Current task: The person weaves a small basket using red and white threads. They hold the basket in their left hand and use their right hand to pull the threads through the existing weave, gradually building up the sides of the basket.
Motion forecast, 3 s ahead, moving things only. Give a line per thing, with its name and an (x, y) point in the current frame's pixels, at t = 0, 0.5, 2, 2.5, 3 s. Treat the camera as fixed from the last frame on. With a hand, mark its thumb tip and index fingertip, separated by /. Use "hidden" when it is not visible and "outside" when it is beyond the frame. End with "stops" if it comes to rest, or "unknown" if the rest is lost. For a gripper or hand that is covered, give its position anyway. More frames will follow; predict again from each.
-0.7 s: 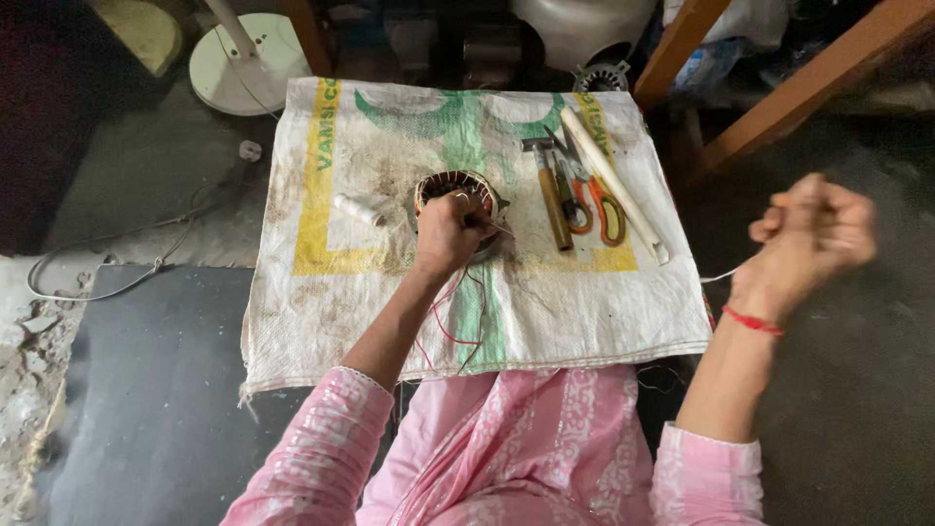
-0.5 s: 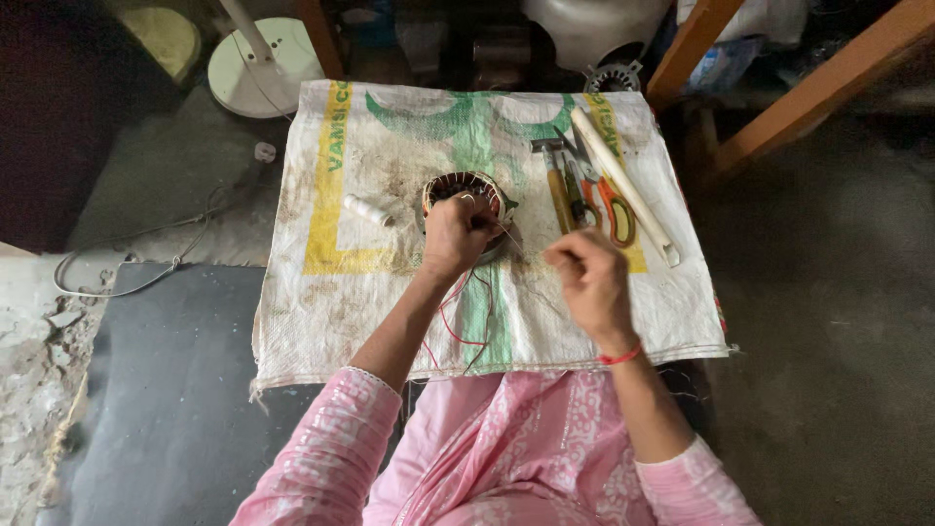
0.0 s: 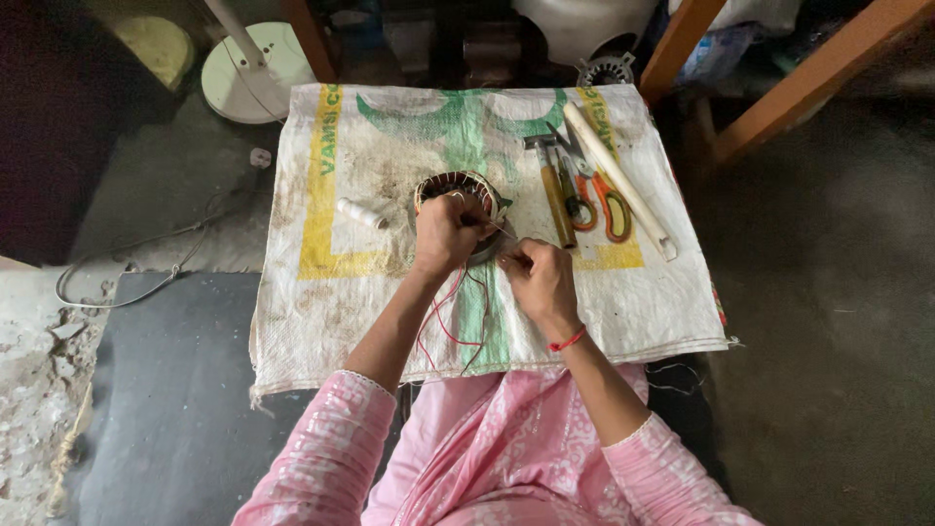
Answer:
right hand: (502, 259)/(509, 257) (502, 261)/(509, 262) (490, 254)/(488, 245) (498, 262)/(491, 244) (493, 245)/(500, 240)

